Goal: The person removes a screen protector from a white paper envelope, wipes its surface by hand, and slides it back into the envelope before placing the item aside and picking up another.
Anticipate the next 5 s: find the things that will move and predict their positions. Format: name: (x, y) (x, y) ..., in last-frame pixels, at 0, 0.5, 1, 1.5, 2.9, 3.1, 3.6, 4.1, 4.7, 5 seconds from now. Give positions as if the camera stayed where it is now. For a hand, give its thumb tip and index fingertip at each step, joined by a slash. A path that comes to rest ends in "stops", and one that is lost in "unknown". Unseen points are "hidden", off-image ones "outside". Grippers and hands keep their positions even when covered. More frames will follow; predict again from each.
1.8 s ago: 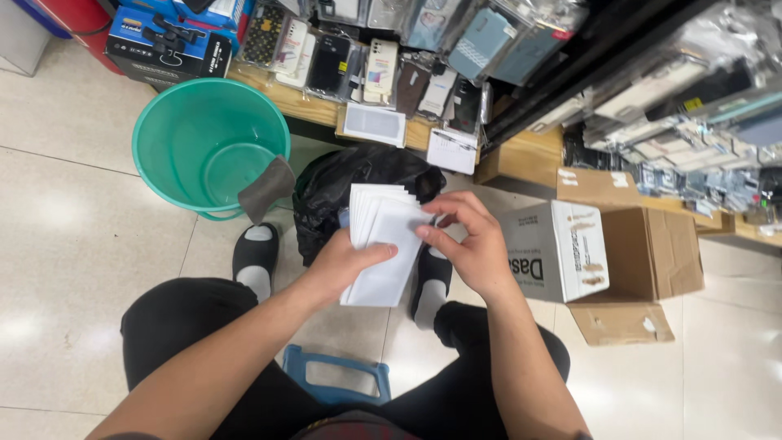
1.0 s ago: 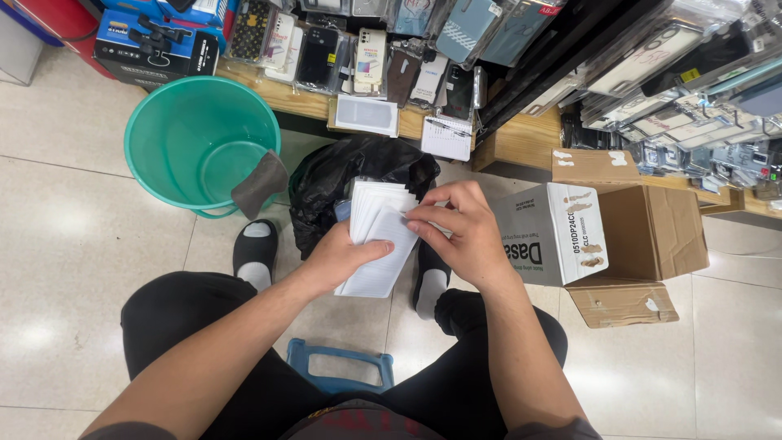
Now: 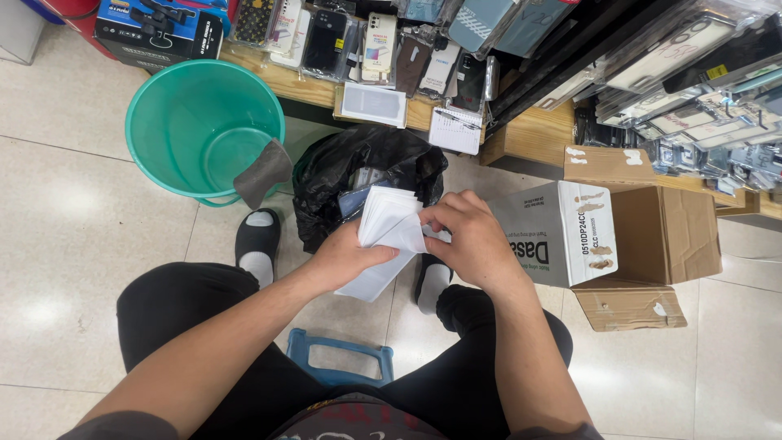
stack of white paper envelopes: (381, 227) (379, 225) (379, 238) (377, 245) (342, 217) (334, 209) (328, 200) (341, 209) (373, 234) (371, 229)
white paper envelope: (386, 255) (384, 253) (394, 268) (385, 264) (351, 234) (345, 227) (340, 220) (355, 231) (378, 266) (389, 260)
black HD screen protector: hidden hidden (451, 204) (402, 242) (355, 218) (346, 210) (342, 203) (360, 213) (393, 254) (401, 237)
left hand: (400, 251)/(389, 225) (398, 251)/(389, 221) (404, 270)/(407, 251) (394, 205)/(422, 226) (338, 166)/(383, 179) (323, 163)/(366, 179) (318, 164)/(357, 180) (340, 175)/(371, 188) (390, 213)/(410, 227) (399, 236)/(406, 228)
right hand: (428, 242)/(421, 225) (429, 236)/(425, 225) (487, 179)/(485, 178) (418, 200)/(423, 199) (355, 313)/(328, 241) (352, 326)/(321, 259) (377, 294)/(347, 240) (389, 277)/(359, 225) (402, 238)/(428, 163) (418, 223)/(427, 192)

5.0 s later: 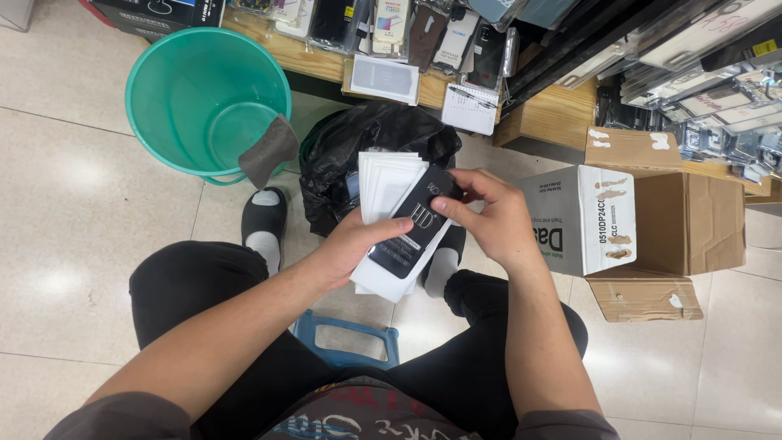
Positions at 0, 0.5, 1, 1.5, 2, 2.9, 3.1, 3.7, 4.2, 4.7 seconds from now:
stack of white paper envelopes: (384, 214) (389, 209) (386, 209) (383, 207) (385, 205) (380, 200) (385, 228) (381, 239) (373, 220) (385, 216)
white paper envelope: (402, 247) (411, 239) (412, 240) (410, 238) (410, 240) (398, 244) (467, 163) (405, 106) (381, 75) (381, 75)
black HD screen protector: (414, 222) (533, 153) (512, 158) (509, 160) (472, 192) hidden hidden hidden hidden hidden
left hand: (412, 222)/(420, 214) (415, 240)/(414, 218) (411, 241)/(410, 216) (409, 238)/(410, 211) (413, 233)/(412, 210) (407, 224)/(401, 208) (410, 217)/(408, 214) (392, 234)/(396, 226) (386, 216)/(391, 208) (409, 236)/(396, 208)
right hand: (433, 208)/(442, 176) (577, 151)/(579, 155) (555, 154)/(560, 155) (551, 153)/(556, 155) (490, 183)/(499, 171) (427, 224)/(423, 209) (505, 158)/(505, 154) (423, 120)/(430, 121) (409, 90)/(415, 83) (442, 195)/(431, 193)

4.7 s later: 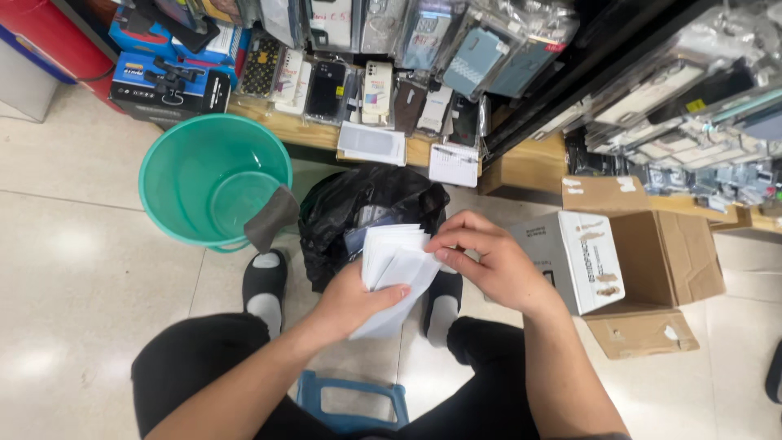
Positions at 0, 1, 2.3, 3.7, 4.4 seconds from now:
stack of white paper envelopes: (387, 271) (386, 262) (390, 277) (358, 252) (397, 281)
white paper envelope: (395, 291) (390, 293) (401, 295) (376, 266) (407, 301)
black HD screen protector: hidden hidden (404, 277) (375, 243) (417, 294)
left hand: (411, 289)/(396, 263) (403, 286)/(389, 260) (393, 240)/(432, 267) (347, 217)/(397, 228) (414, 261)/(433, 273)
right hand: (439, 250)/(429, 249) (429, 273)/(425, 268) (425, 236)/(431, 228) (416, 314)/(382, 265) (419, 289)/(428, 220)

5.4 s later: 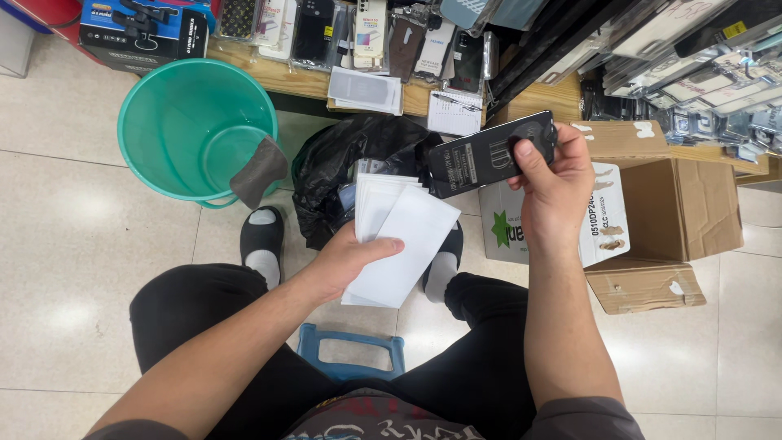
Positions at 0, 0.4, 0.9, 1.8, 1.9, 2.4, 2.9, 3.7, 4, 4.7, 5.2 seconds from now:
stack of white paper envelopes: (376, 220) (371, 218) (375, 220) (341, 213) (340, 215) (332, 216) (347, 209) (371, 218) stops
white paper envelope: (403, 247) (400, 244) (398, 249) (413, 181) (424, 123) (370, 96) (361, 91) stops
black HD screen protector: (491, 155) (482, 158) (440, 188) hidden hidden hidden hidden hidden hidden hidden hidden
white paper envelope: hidden hidden hidden (348, 226) (348, 227) (346, 228) (361, 230) (373, 245) (372, 245) (370, 245) (381, 252)
left hand: (408, 247)/(406, 231) (405, 244)/(402, 226) (407, 245)/(404, 227) (359, 189)/(359, 188) (349, 189)/(360, 187) (349, 203)/(364, 201) (372, 216)/(352, 196) (391, 241)/(378, 211) (392, 237)/(377, 207) (390, 228)/(376, 204) (399, 240)/(393, 224)
right hand: (524, 142)/(541, 133) (512, 145)/(529, 132) (443, 186)/(451, 149) (436, 159)/(435, 154) (452, 121)/(454, 123) (387, 107)/(393, 107) (375, 160)/(372, 153) (420, 214)/(417, 211) (415, 224)/(415, 220) (408, 220)/(409, 205) (441, 173)/(446, 165)

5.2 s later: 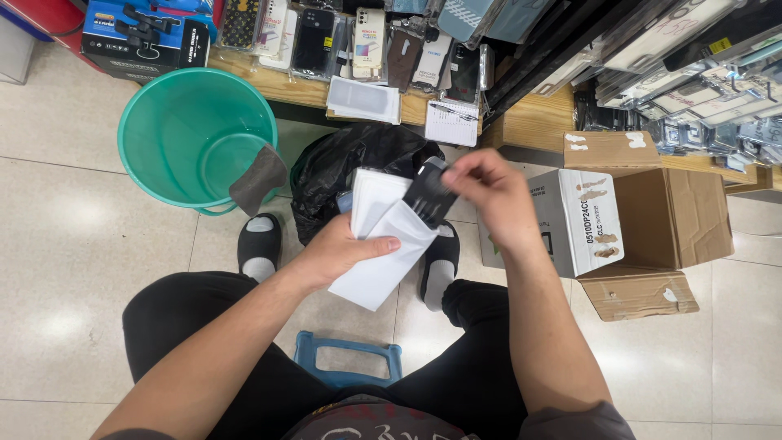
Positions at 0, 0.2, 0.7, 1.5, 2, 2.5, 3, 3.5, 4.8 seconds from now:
stack of white paper envelopes: (374, 220) (378, 224) (365, 236) (354, 229) (338, 220) (319, 200) (334, 208) (345, 220) (365, 221)
white paper envelope: (384, 255) (386, 261) (373, 268) (360, 256) (350, 243) (337, 224) (347, 241) (352, 255) (369, 266)
black HD screen protector: (426, 197) (464, 170) (384, 237) (363, 243) (350, 229) (333, 210) (349, 220) (360, 218) (398, 213)
left hand: (401, 244)/(395, 228) (405, 241)/(398, 232) (373, 199)/(402, 215) (351, 176)/(395, 190) (306, 164)/(367, 184) (286, 161)/(353, 170) (311, 169)/(365, 183) (342, 179)/(380, 203) (390, 223)/(396, 218)
right hand: (442, 178)/(447, 171) (515, 140)/(515, 143) (395, 196)/(404, 187) (361, 233)/(364, 183) (355, 304)/(326, 232) (364, 310)/(327, 258) (388, 273)/(354, 223) (397, 264)/(365, 211) (406, 216)/(425, 159)

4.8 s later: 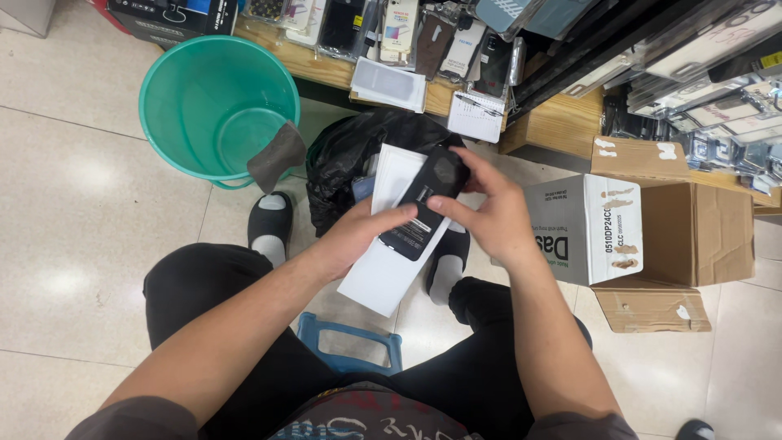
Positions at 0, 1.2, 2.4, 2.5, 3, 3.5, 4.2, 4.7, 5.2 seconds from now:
stack of white paper envelopes: (391, 208) (392, 202) (386, 195) (383, 193) (360, 199) (366, 204) (383, 206) (391, 211) (393, 204)
white paper envelope: (391, 254) (402, 244) (391, 245) (388, 244) (460, 136) (406, 104) (389, 81) stops
black HD screen protector: (424, 203) (492, 157) (426, 192) hidden hidden hidden hidden hidden hidden
white paper envelope: hidden hidden hidden hidden (364, 210) (373, 213) (386, 225) (392, 235) (397, 229)
left hand: (417, 211)/(422, 208) (412, 233)/(415, 213) (409, 217)/(408, 194) (408, 214)/(405, 191) (379, 175)/(382, 178) (375, 195)/(373, 184) (401, 222)/(392, 187) (410, 230)/(392, 193) (414, 219)/(392, 183)
right hand: (431, 207)/(455, 150) (524, 153)/(534, 148) (441, 203)/(437, 193) (420, 219)/(419, 200) (493, 142)/(492, 142) (424, 118)/(427, 120) (421, 188)/(411, 185) (433, 219)/(436, 209) (439, 206)/(426, 202)

